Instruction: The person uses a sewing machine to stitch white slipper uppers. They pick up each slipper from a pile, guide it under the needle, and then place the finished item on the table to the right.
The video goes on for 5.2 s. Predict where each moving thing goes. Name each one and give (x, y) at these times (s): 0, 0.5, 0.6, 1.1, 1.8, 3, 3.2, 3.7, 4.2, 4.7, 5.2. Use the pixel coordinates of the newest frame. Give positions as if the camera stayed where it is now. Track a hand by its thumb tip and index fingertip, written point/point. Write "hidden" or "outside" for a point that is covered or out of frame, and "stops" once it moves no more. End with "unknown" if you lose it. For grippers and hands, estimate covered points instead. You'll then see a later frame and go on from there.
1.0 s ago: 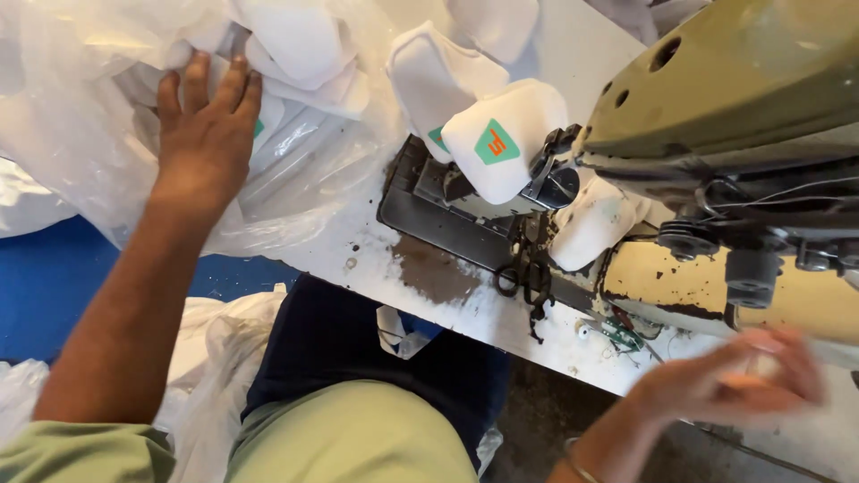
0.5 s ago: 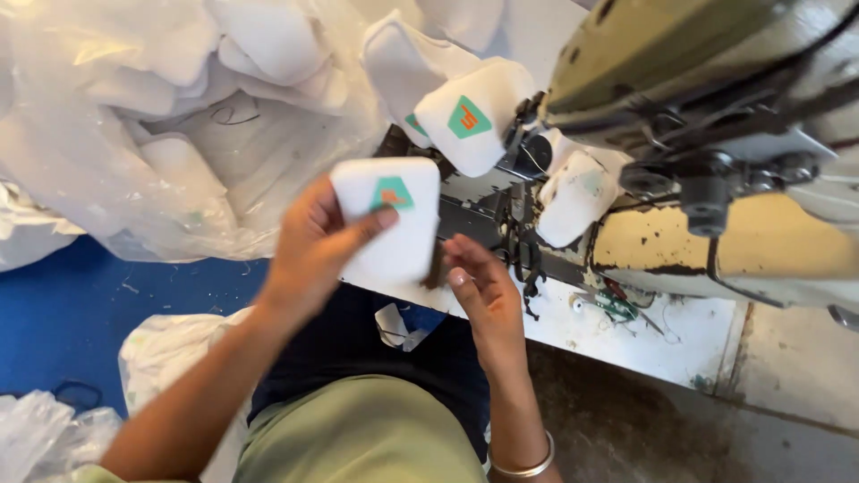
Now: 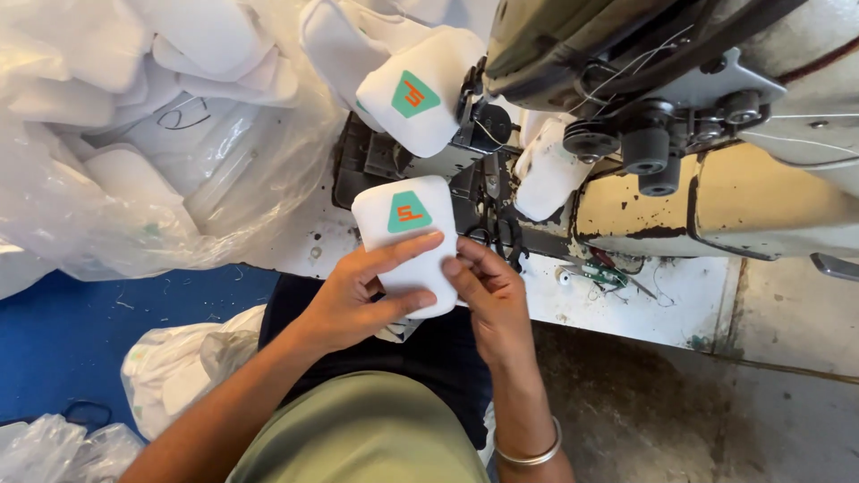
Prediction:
white slipper upper with teal logo: (407, 246) (421, 141) (422, 138) (407, 114) (420, 75) (402, 129) (406, 104) (423, 102) stops
white slipper upper with teal logo: (137, 196) (137, 196) (137, 196) (137, 196) (137, 196) (137, 196) (137, 196) (137, 196) (143, 215) (149, 235) (411, 271)
left hand: (427, 297)/(437, 245) (472, 194)/(450, 104) (465, 184)/(451, 90) (429, 170)/(436, 75) (423, 115)/(454, 33) (428, 180)/(416, 131) (431, 154)/(422, 100) (293, 154)/(285, 112) (124, 231)/(142, 226) (132, 209)/(152, 198) (384, 282)/(361, 225)
right hand: (454, 265)/(448, 240) (484, 163)/(501, 149) (571, 186)/(604, 174) (756, 219)/(777, 236) (453, 124)/(477, 158) (467, 161)/(494, 169) (653, 202)/(684, 217) (731, 250)/(788, 271) (462, 263)/(482, 250) (433, 310)/(445, 294) (441, 290)/(432, 269)

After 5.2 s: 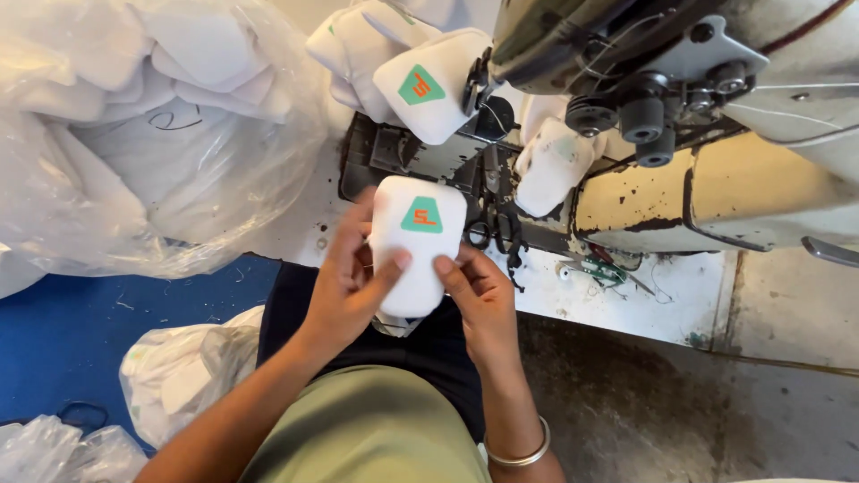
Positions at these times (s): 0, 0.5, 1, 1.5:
white slipper upper with teal logo: (416, 246) (435, 198) (424, 103) (419, 95)
left hand: (390, 253)/(368, 200) (464, 266)/(467, 195) (461, 175)/(446, 82) (431, 163)/(440, 73)
right hand: (445, 265)/(436, 247) (478, 207)/(476, 190) (712, 174)/(750, 186) (716, 208)/(738, 214)

